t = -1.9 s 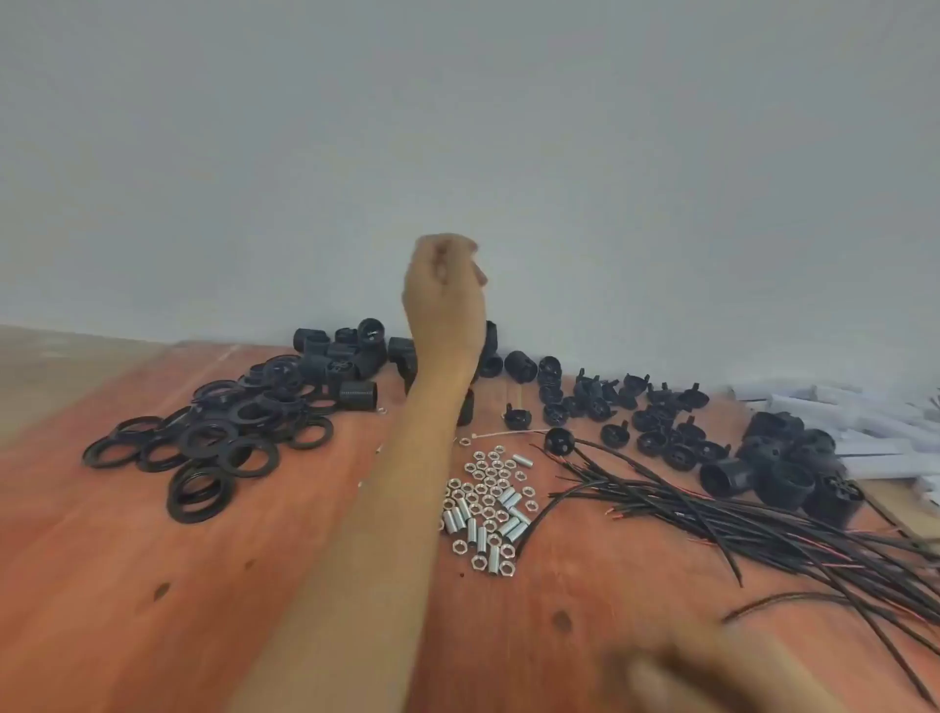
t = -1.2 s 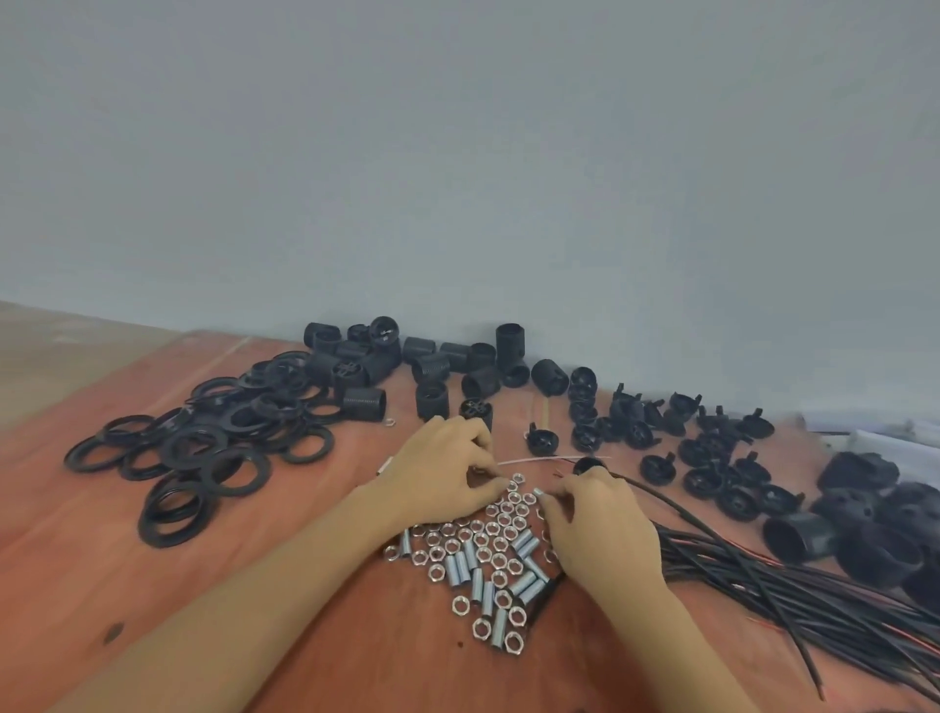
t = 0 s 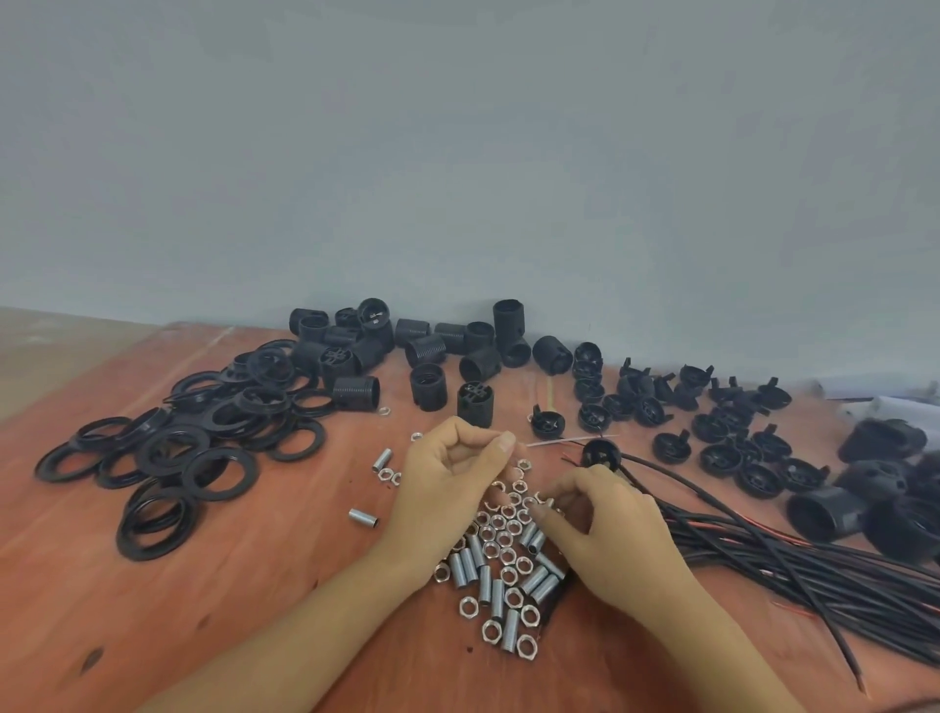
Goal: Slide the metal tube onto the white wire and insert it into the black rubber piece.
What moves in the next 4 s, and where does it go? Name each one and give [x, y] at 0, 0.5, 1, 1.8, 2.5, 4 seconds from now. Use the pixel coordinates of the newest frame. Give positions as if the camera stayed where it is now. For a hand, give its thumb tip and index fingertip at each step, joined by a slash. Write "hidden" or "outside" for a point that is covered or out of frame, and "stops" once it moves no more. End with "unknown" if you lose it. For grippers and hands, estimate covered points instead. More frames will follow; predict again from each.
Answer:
silver hex nut: hidden [525, 457] [535, 460] [540, 461] [535, 467] [547, 476]
threaded metal tube: [539, 503] [542, 463] [543, 465] [544, 462] [542, 467] [551, 476]
left hand: [510, 441]/[508, 450] [525, 464]/[536, 441] [537, 464]/[538, 440] [538, 469]/[547, 448] [544, 477]/[546, 447] [559, 489]/[552, 452]
right hand: [524, 505]/[539, 506] [544, 480]/[552, 456] [546, 475]/[556, 443] [548, 472]/[563, 441] [556, 459]/[541, 469] [564, 451]/[546, 511]

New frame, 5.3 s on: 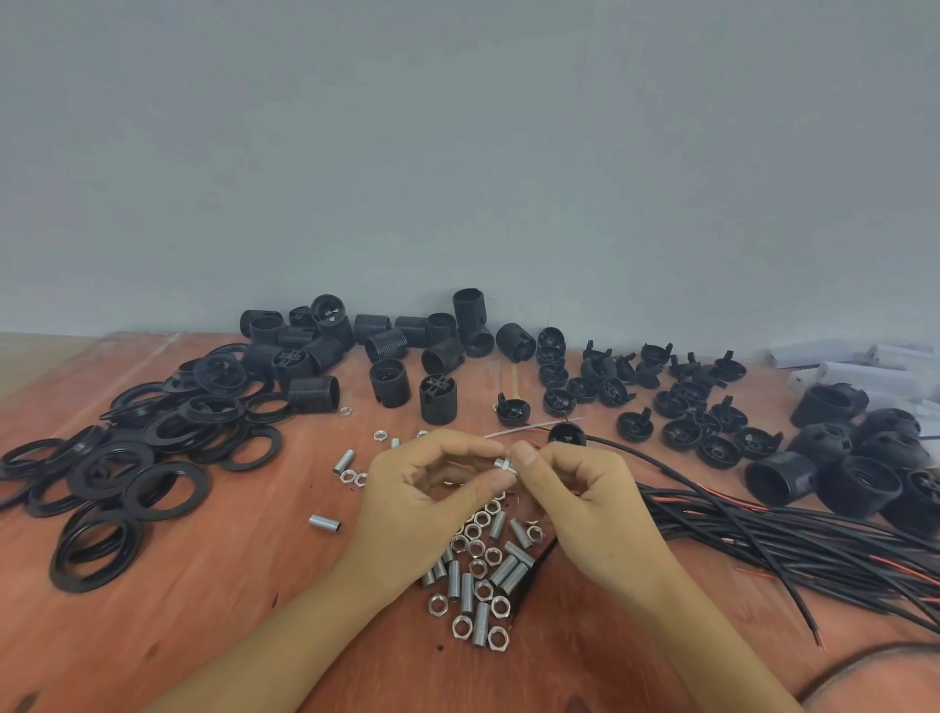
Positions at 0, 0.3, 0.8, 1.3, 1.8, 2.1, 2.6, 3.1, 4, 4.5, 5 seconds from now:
silver hex nut: [501, 463] [484, 450] [481, 437] [492, 450] [494, 449] [493, 451] [504, 466] [497, 449] stops
threaded metal tube: [505, 465] [495, 449] [481, 437] [494, 450] [494, 449] [495, 451] [506, 466] [500, 449] stops
black pronged cap: [567, 435] [566, 439] [564, 443] [530, 444] [514, 449] [513, 456] [526, 470] [523, 451] [524, 469] [525, 461] [520, 456]
left hand: [511, 472]/[509, 440] [496, 456]/[493, 432] [489, 455]/[482, 425] [482, 442]/[498, 436] [489, 451]/[494, 442] [487, 453]/[492, 446] [501, 471]/[506, 452] [489, 457]/[496, 438] [501, 468]/[503, 448] [493, 467]/[497, 449] [491, 464]/[496, 445]
right hand: [523, 440]/[504, 497] [541, 422]/[532, 476] [567, 438]/[563, 436] [535, 436]/[540, 410] [527, 478]/[530, 400] [524, 478]/[523, 415] [540, 436]/[517, 458] [534, 462]/[525, 424] [541, 432]/[518, 459] [534, 467]/[513, 439] [527, 488]/[519, 433]

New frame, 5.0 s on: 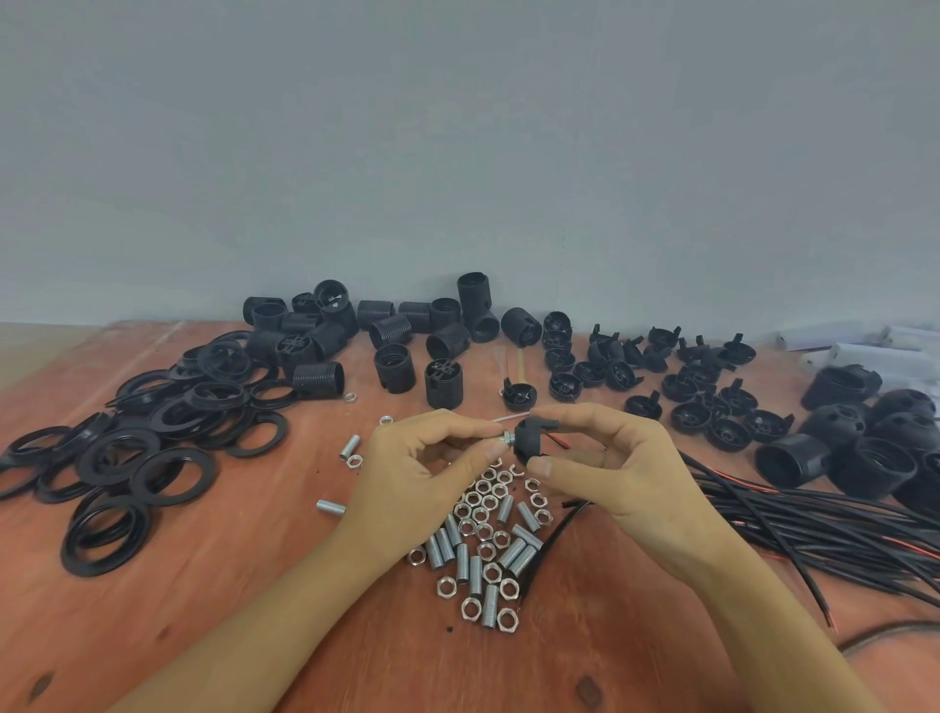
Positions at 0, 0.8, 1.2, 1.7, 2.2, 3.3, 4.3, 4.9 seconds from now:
silver hex nut: [507, 438] [507, 437] [509, 440] [510, 439] [484, 404] hidden [513, 429] [518, 428]
threaded metal tube: [508, 438] [507, 437] [509, 440] [510, 439] [483, 404] [578, 404] [517, 430] [524, 429]
black pronged cap: [529, 438] [529, 437] [528, 440] [530, 439] [527, 433] [490, 425] [495, 422] [502, 419]
left hand: [498, 447]/[503, 427] [501, 444]/[506, 427] [500, 448]/[506, 430] [501, 444]/[505, 426] [475, 415]/[495, 414] [478, 412]/[487, 419] [486, 418]/[501, 412] [499, 433]/[506, 420]
right hand: [536, 469]/[527, 415] [523, 474]/[530, 416] [527, 472]/[526, 425] [536, 454]/[518, 413] [519, 450]/[523, 422] [589, 392]/[567, 391] [521, 442]/[519, 424] [521, 437]/[534, 421]

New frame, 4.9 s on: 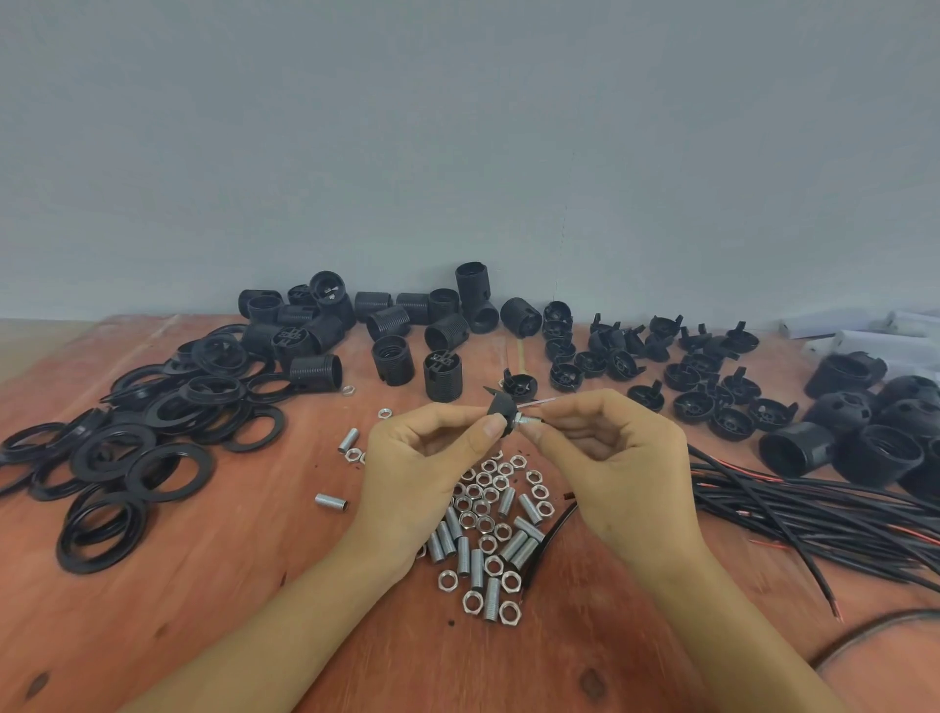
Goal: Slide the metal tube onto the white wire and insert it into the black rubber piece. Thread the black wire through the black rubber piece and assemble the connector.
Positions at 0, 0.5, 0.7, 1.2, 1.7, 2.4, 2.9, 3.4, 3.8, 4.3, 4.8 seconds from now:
silver hex nut: [519, 419] [522, 413] [527, 421] [521, 419] [522, 421] [514, 416] [520, 425] [515, 420] [518, 424] [544, 457] [549, 463]
threaded metal tube: [524, 420] [526, 415] [533, 424] [529, 424] [532, 427] [517, 418] [523, 426] [518, 422] [521, 425] [550, 462] [555, 468]
black pronged cap: [502, 410] [505, 401] [512, 408] [506, 406] [508, 408] [500, 403] [507, 410] [503, 406] [503, 409] [531, 441] [536, 445]
bunch of black pronged caps: [656, 370] [656, 370] [656, 370] [656, 370] [656, 370] [656, 370] [656, 370] [656, 370] [656, 370] [647, 358] [578, 352]
left hand: [500, 424]/[506, 411] [502, 423]/[508, 410] [511, 434]/[514, 424] [503, 426]/[509, 418] [502, 425]/[505, 417] [493, 422]/[499, 414] [501, 426]/[502, 418] [496, 427]/[496, 413] [500, 425]/[500, 411] [527, 456]/[524, 448] [527, 461]/[529, 457]
right hand: [522, 428]/[535, 412] [534, 416]/[551, 403] [540, 404]/[544, 389] [544, 394]/[514, 459] [544, 393]/[517, 462] [525, 412]/[507, 449] [531, 406]/[516, 466] [522, 415]/[511, 458] [526, 410]/[515, 470] [643, 359]/[693, 334] [590, 320]/[601, 307]

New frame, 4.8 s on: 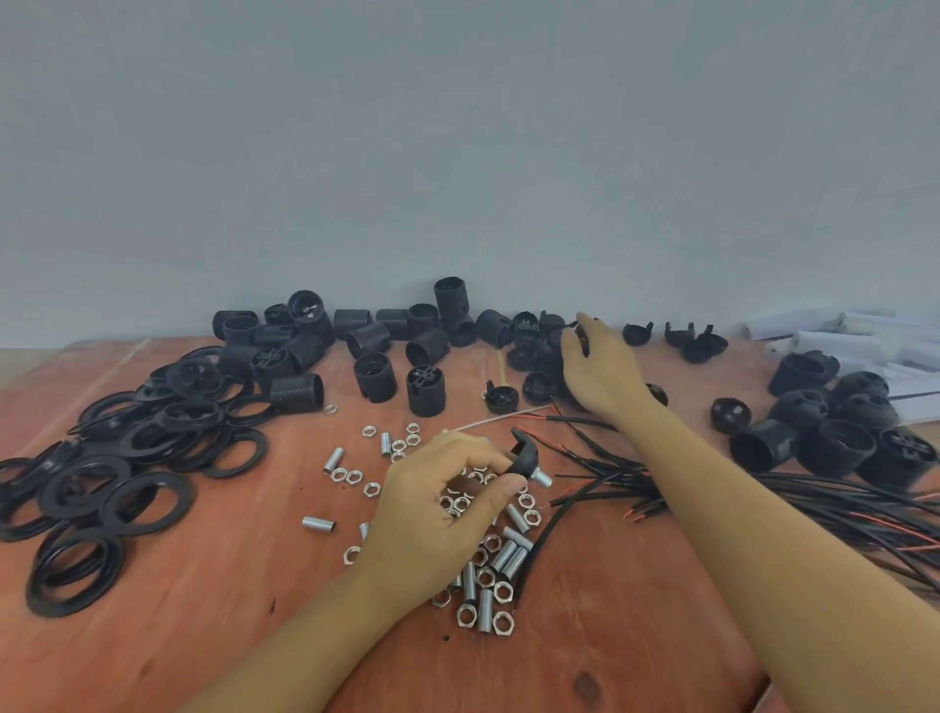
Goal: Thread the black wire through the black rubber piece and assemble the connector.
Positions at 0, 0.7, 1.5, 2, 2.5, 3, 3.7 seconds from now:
silver hex nut: [536, 473] [536, 475] [537, 477] [486, 440] hidden hidden hidden
threaded metal tube: [542, 478] [542, 480] [543, 481] [491, 443] hidden hidden hidden
black pronged cap: [523, 456] [524, 457] [524, 457] [471, 422] [448, 419] [452, 414] [423, 392]
black two-core wire: [573, 498] [573, 498] [573, 498] [573, 498] [613, 477] [586, 480] [568, 467]
bunch of black pronged caps: [558, 363] [566, 364] [559, 370] [534, 370] [545, 370] stops
left hand: [515, 472]/[516, 468] [517, 473]/[517, 469] [519, 473]/[517, 469] [474, 437]/[478, 441] [466, 427]/[457, 400] [475, 427]/[444, 367] [425, 398]/[434, 366]
right hand: [567, 330]/[577, 317] [647, 325]/[677, 344] [598, 334]/[601, 366] [564, 371]/[540, 349] [563, 470]/[547, 457] [546, 442]/[515, 409] [537, 452]/[521, 434]

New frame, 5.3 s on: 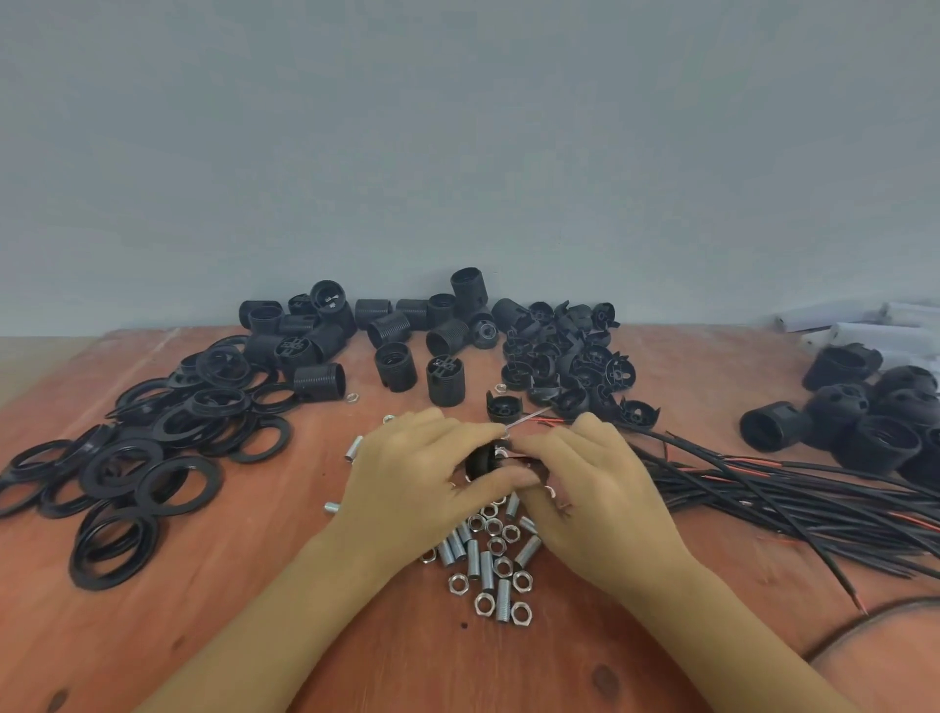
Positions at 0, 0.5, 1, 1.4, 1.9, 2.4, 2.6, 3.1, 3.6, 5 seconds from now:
black pronged cap: [480, 460] [464, 443] [464, 443] [434, 419] [477, 458] [505, 479] [485, 464] [463, 459] [419, 437] [443, 464]
black two-core wire: [526, 456] [545, 436] [553, 438] [542, 398] [517, 433] [517, 454] [516, 444] [255, 607] [174, 674] [217, 654]
black cylindrical socket body: [445, 381] [445, 381] [445, 381] [445, 381] [445, 381] [445, 381] [445, 381] [445, 381] [439, 377] [577, 443]
threaded metal tube: [664, 665] [664, 665] [559, 563] [527, 551] stops
left hand: [527, 461]/[501, 425] [512, 425]/[489, 428] [506, 431]/[484, 432] [474, 402]/[455, 402] [540, 442]/[506, 395] [540, 442]/[528, 439] [525, 443]/[537, 444] [506, 428]/[519, 462] [470, 407]/[473, 426] [500, 415]/[503, 430]
right hand: [520, 457]/[515, 446] [579, 424]/[593, 450] [562, 568]/[561, 565] [591, 379]/[547, 414] [532, 411]/[517, 446] [540, 421]/[520, 456] [540, 421]/[537, 435] [521, 429]/[514, 452] [436, 369]/[444, 332] [592, 440]/[547, 420]

